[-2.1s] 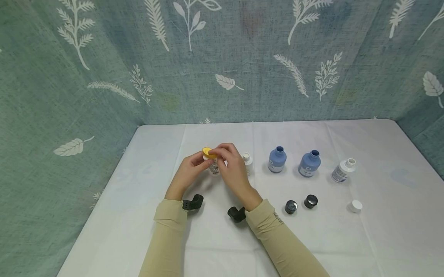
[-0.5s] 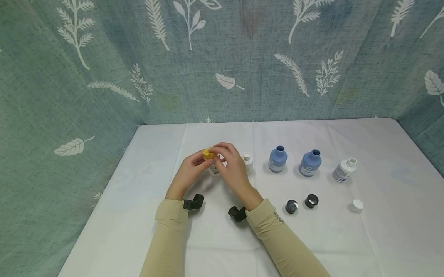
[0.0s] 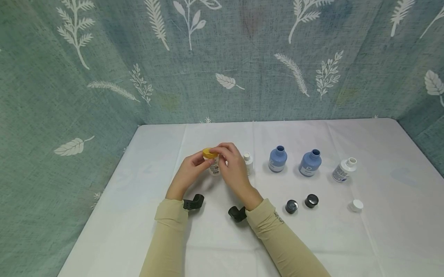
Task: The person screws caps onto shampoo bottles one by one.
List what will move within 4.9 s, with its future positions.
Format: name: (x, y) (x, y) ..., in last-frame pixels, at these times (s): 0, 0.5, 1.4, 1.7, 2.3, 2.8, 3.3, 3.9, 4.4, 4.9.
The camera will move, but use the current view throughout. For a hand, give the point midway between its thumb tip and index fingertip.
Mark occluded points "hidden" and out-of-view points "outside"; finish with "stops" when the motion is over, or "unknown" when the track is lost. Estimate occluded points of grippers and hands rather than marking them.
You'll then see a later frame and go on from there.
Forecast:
right hand: (208, 153) (206, 153) (202, 154) (201, 155) (199, 156) (199, 154) (204, 151) stops

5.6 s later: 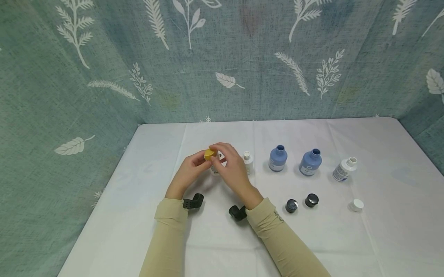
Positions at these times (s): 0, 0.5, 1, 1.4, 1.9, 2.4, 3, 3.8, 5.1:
yellow bottle cap: (210, 155) (210, 153) (208, 153) (199, 150) stops
flat cream-white shampoo bottle: (214, 166) (214, 165) (212, 165) (204, 163) stops
left hand: (206, 156) (202, 155) (200, 154) (192, 153) (190, 153) (182, 142) (191, 133) (230, 144) (239, 155)
right hand: (202, 152) (203, 152) (202, 153) (198, 155) (198, 154) (204, 147) (225, 134) (243, 162) (243, 204)

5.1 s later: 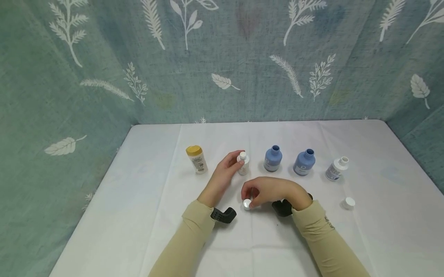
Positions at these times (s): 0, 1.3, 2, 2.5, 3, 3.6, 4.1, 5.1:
small white bottle: (243, 164) (235, 162) stops
small silver-white cap: (247, 204) (246, 168) (237, 148) (235, 150) (232, 154) stops
right hand: (239, 203) (235, 167) (227, 146) (227, 148) (224, 153) stops

